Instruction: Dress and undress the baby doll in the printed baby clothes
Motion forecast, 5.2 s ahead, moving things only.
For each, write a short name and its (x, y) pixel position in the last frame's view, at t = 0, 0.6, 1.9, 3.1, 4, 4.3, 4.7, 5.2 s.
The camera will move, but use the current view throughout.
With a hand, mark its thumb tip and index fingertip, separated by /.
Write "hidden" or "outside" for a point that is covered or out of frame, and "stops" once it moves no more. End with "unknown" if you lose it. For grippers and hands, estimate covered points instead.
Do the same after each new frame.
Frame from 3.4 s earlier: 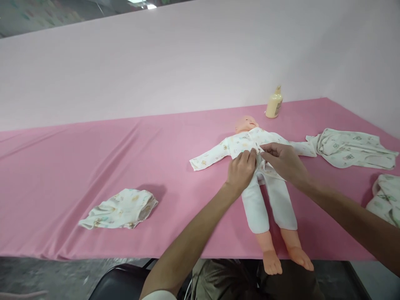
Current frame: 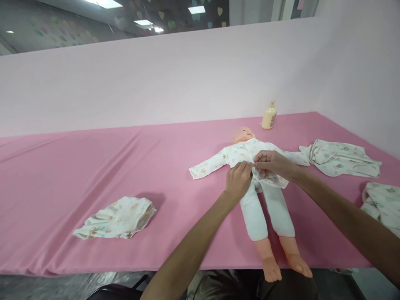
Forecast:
right hand: (252, 166)/(256, 165) (255, 166)/(255, 169) (255, 171)/(248, 168) (259, 172)/(249, 164) (259, 172)/(252, 164) (258, 173)/(248, 166) (256, 176)/(247, 171) (255, 174)/(253, 172)

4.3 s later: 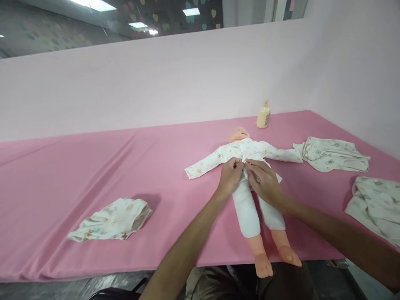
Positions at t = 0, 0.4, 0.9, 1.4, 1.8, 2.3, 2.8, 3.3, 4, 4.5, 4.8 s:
printed baby pants: (114, 221) (114, 221) (114, 221) (114, 221) (114, 221) (114, 221) (152, 206) (242, 147) (268, 133) (233, 129) (242, 135)
printed long-sleeved baby shirt: (244, 152) (244, 152) (245, 152) (248, 155) (248, 159) (236, 185) stops
left hand: (242, 164)/(244, 169) (242, 161)/(242, 170) (243, 166)/(242, 169) (246, 182)/(243, 175) (226, 183)/(228, 183) (182, 193)/(178, 186) (147, 203)/(144, 204) (246, 140)/(237, 135) (267, 125)/(264, 126) (233, 106)/(226, 101) (229, 103)/(225, 100)
right hand: (250, 171)/(241, 164) (249, 174)/(240, 169) (248, 172)/(247, 170) (249, 180)/(244, 168) (263, 167)/(258, 170) (259, 183)/(253, 184) (260, 182)/(253, 181) (247, 154)/(251, 129) (280, 106)/(274, 96) (245, 131)/(240, 124) (253, 128)/(250, 132)

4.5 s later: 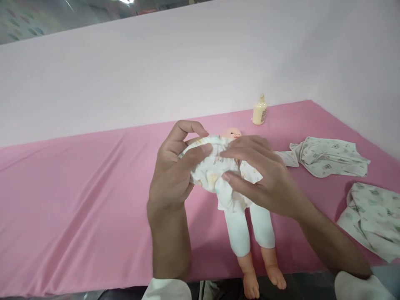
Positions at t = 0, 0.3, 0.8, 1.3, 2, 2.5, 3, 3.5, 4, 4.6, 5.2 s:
printed baby pants: (214, 169) (223, 187) (238, 189) (246, 188) (242, 203) (234, 207) (213, 229) (200, 253) (245, 246) (248, 232) (249, 231)
left hand: (212, 144)/(203, 136) (205, 144)/(200, 139) (227, 161)/(218, 168) (231, 163)/(221, 173) (232, 169)/(221, 180) (231, 172)/(220, 182) (228, 182)/(218, 192) (235, 194)/(223, 202) (248, 186)/(224, 203) (249, 179)/(225, 194) (249, 176)/(226, 194)
right hand: (229, 171)/(222, 164) (235, 175)/(232, 177) (245, 166)/(244, 170) (244, 167)/(241, 172) (236, 168)/(232, 172) (233, 169)/(228, 173) (232, 174)/(230, 178) (233, 180)/(231, 186) (243, 179)/(240, 188) (246, 174)/(241, 183) (247, 175)/(247, 185)

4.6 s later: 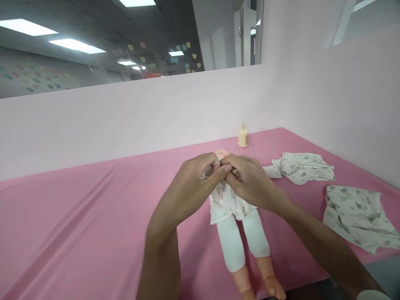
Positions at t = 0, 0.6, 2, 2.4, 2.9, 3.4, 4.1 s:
printed baby pants: (226, 195) (227, 196) (226, 196) (227, 194) (224, 179) (199, 210) outside
left hand: (228, 166)/(211, 181) (228, 165)/(212, 182) (229, 165)/(214, 182) (224, 166)/(210, 182) (173, 150)/(164, 180) (155, 166)/(138, 193) (275, 247)/(244, 254)
right hand: (229, 170)/(225, 176) (230, 171)/(229, 177) (229, 172)/(230, 178) (228, 169)/(225, 174) (269, 135)/(268, 154) (257, 168)/(261, 181) outside/(268, 293)

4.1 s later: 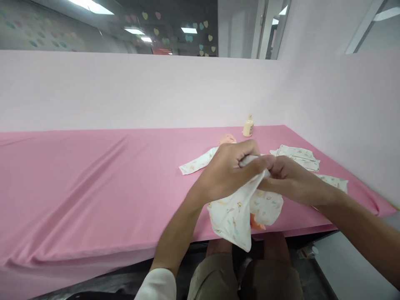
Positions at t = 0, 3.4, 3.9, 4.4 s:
printed baby pants: (242, 207) (277, 217) (258, 206) (260, 213)
left hand: (270, 158)/(252, 168) (253, 207)/(255, 202) (228, 184)/(234, 183) (257, 207)/(253, 203)

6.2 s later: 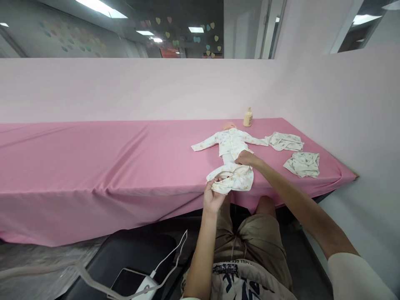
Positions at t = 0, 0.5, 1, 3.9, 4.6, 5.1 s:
printed baby pants: (233, 178) (232, 178) (232, 178) (235, 191) (234, 186) (232, 187)
left hand: (215, 179)/(214, 179) (217, 178)/(216, 179) (216, 178)/(215, 179) (220, 172)/(220, 171) (229, 165)/(230, 161) (226, 162)/(231, 160)
right hand: (237, 164)/(240, 163) (233, 163)/(237, 165) (246, 159)/(245, 161) (224, 163)/(230, 156) unknown

